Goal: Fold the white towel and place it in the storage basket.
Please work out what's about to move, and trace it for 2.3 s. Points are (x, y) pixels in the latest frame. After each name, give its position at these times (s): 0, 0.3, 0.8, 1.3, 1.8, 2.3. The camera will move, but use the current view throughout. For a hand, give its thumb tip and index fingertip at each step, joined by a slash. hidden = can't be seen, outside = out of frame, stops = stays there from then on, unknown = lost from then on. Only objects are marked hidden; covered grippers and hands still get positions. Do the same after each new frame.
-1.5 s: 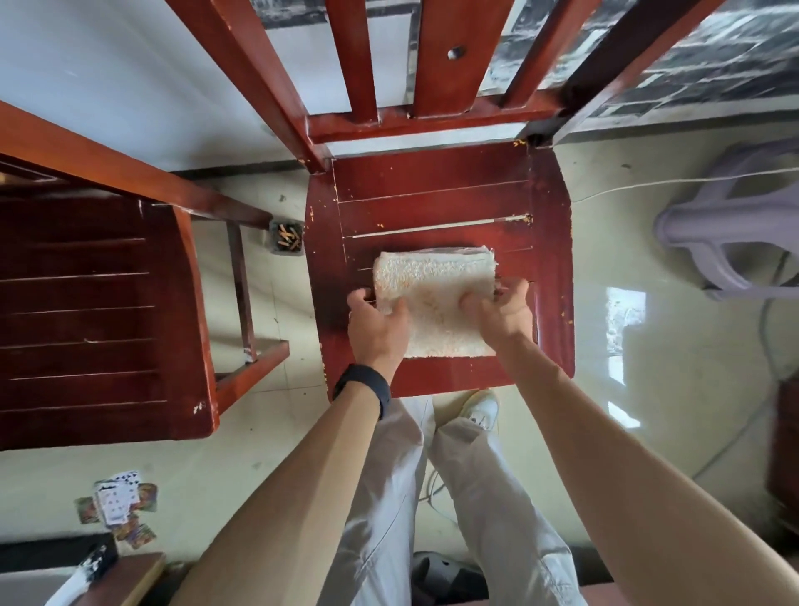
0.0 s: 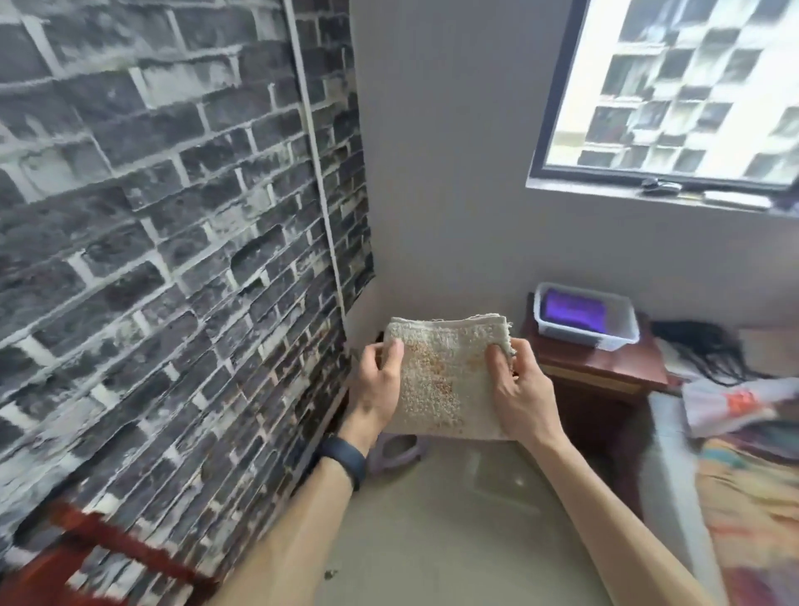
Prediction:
folded white towel: (448, 377) (540, 384) (619, 345) (608, 325) (597, 301) (583, 304)
left hand: (398, 338)/(399, 346) (499, 348)/(499, 347) (587, 313)/(582, 317) (584, 303)/(579, 308) (575, 285)/(573, 285) (565, 289)/(554, 290)
right hand: (493, 348)/(492, 354) (588, 365)/(587, 374) (660, 336)/(657, 337) (637, 321)/(636, 320) (621, 297)/(624, 304) (606, 302)/(609, 309)

